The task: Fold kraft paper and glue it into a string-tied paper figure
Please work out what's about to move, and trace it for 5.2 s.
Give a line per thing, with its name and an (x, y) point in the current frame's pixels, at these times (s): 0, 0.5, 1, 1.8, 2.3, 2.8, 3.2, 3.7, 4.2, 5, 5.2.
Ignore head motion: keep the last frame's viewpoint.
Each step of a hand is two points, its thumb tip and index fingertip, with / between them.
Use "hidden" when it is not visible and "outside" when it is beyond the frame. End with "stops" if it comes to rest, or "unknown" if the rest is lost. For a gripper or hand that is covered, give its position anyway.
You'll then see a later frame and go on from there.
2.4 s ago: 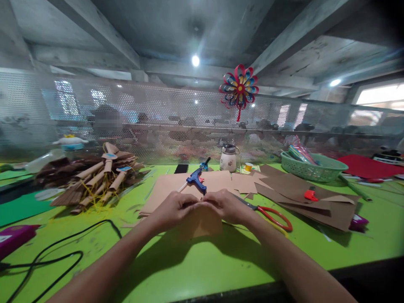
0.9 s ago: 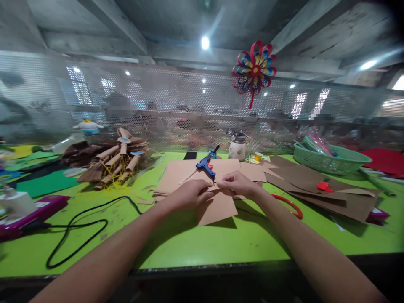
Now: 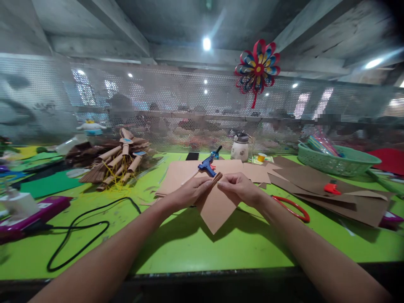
small tan kraft paper piece: (217, 205) (214, 204) (214, 206) (209, 210) (210, 208) (208, 210) (211, 213) (208, 212) (209, 207) stops
left hand: (215, 183)/(219, 190) (215, 184)/(217, 195) (218, 187)/(217, 194) (218, 192)/(212, 200) (218, 191)/(214, 198) (217, 190)/(212, 201) (217, 191)/(214, 204) (217, 192)/(214, 204) (213, 185)/(214, 195) (214, 187)/(209, 200) (216, 187)/(210, 199)
right hand: (220, 184)/(222, 191) (220, 185)/(218, 187) (220, 186)/(216, 188) (221, 192)/(216, 191) (219, 184)/(219, 189) (217, 186)/(220, 189) (218, 189)/(215, 188) (217, 186)/(216, 193) (217, 187)/(221, 193) (218, 184)/(224, 191) (220, 179)/(223, 186)

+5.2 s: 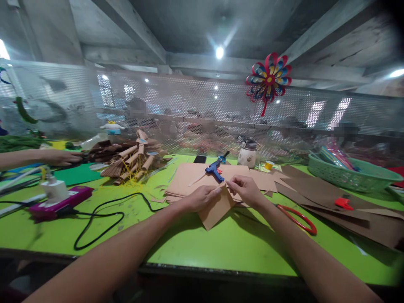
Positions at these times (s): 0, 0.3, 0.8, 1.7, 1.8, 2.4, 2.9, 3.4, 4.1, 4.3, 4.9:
small tan kraft paper piece: (215, 209) (215, 209) (216, 212) (221, 205) (221, 204) (220, 208) (221, 210) (224, 208) (223, 203) (223, 202) (221, 205)
left hand: (223, 189)/(217, 201) (223, 191)/(222, 200) (224, 193)/(222, 204) (219, 193)/(210, 201) (219, 194)/(210, 202) (218, 199)/(206, 205) (219, 205)/(210, 209) (217, 209)/(225, 209) (217, 199)/(209, 203) (217, 197)/(206, 201) (220, 198)/(215, 202)
right hand: (227, 182)/(230, 189) (223, 190)/(219, 184) (225, 189)/(223, 190) (229, 183)/(229, 187) (229, 183)/(230, 187) (226, 187)/(227, 191) (227, 187)/(229, 191) (229, 186)/(231, 191) (230, 184)/(234, 191) (230, 181)/(234, 190) (227, 187)/(229, 185)

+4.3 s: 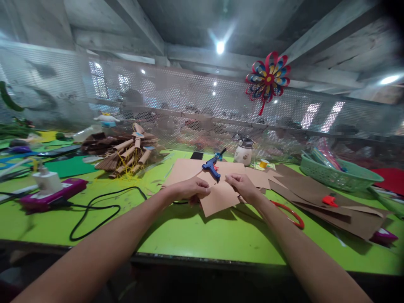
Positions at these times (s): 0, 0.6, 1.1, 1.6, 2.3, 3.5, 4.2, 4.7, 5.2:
small tan kraft paper piece: (218, 197) (216, 200) (214, 201) (221, 200) (219, 191) (213, 205) (212, 206) (211, 223) (211, 235)
left hand: (213, 193)/(202, 196) (215, 194)/(210, 197) (218, 188)/(208, 195) (208, 205)/(221, 196) (215, 185)/(209, 191) (215, 175)/(217, 185) (210, 192)/(209, 191) (205, 209)/(204, 211) (207, 216)/(202, 219)
right hand: (226, 177)/(229, 186) (222, 183)/(224, 182) (218, 184)/(217, 177) (225, 180)/(222, 180) (233, 171)/(226, 172) (216, 190)/(214, 196) (220, 200)/(220, 205) (221, 211)/(216, 209) (221, 223)/(216, 220)

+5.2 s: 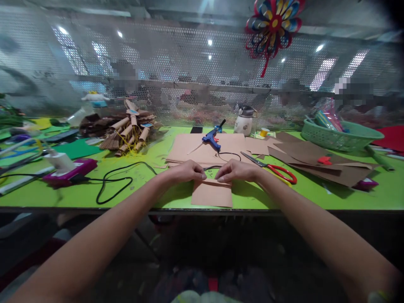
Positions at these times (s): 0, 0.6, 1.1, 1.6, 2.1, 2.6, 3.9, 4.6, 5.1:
small tan kraft paper piece: (212, 193) (214, 193) (215, 194) (214, 193) (211, 188) (209, 184) (214, 188) (217, 188) (218, 187)
left hand: (208, 179)/(204, 182) (208, 179)/(203, 184) (210, 182)/(209, 185) (211, 180)/(208, 184) (201, 155)/(208, 174) (198, 178)/(209, 172) (204, 195)/(204, 199) (211, 190)/(213, 190) (212, 188)/(214, 189)
right hand: (221, 183)/(216, 182) (221, 181)/(216, 181) (222, 180)/(216, 180) (225, 186)/(220, 185) (222, 186)/(220, 186) (221, 184)/(220, 185) (225, 194)/(222, 197) stops

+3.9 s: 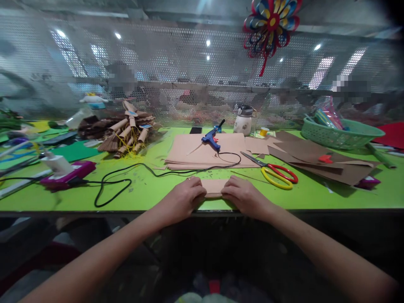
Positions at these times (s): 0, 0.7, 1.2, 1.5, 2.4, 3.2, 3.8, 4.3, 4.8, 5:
small tan kraft paper piece: (214, 189) (217, 189) (218, 188) (217, 187) (215, 187) (216, 187) (216, 187) (213, 191) (210, 200) (210, 201)
left hand: (204, 196)/(204, 200) (211, 191)/(213, 191) (212, 189)/(215, 190) (212, 191)/(208, 191) (203, 192)/(211, 192) (201, 196)/(210, 194) (203, 195)/(203, 195) (204, 183)/(204, 185) (202, 193)/(201, 192) (203, 194)/(202, 192)
right hand: (225, 195)/(222, 198) (223, 193)/(221, 194) (225, 194)/(222, 195) (225, 194)/(223, 195) (225, 194)/(222, 194) (234, 200)/(225, 195) (233, 196)/(231, 197) (231, 186)/(227, 188) (221, 194)/(218, 193) (220, 194)/(219, 195)

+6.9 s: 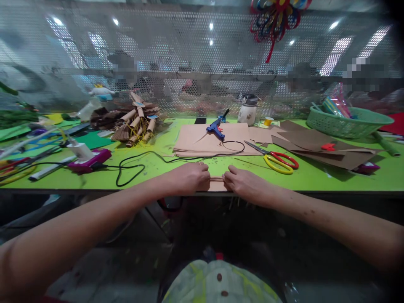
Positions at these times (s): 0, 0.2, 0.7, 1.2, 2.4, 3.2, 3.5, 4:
small tan kraft paper piece: (217, 184) (214, 184) (213, 184) (219, 175) (219, 183) stops
left hand: (206, 183)/(206, 185) (209, 177)/(208, 178) (214, 177)/(204, 179) (211, 173)/(209, 175) (214, 188)/(213, 190) (215, 185)/(214, 185) (216, 184)/(218, 181) (213, 184)/(208, 185)
right hand: (229, 186)/(229, 187) (230, 189)/(231, 190) (231, 191)/(228, 190) (230, 176)/(226, 174) (229, 187)/(226, 190) (225, 185)/(219, 185) stops

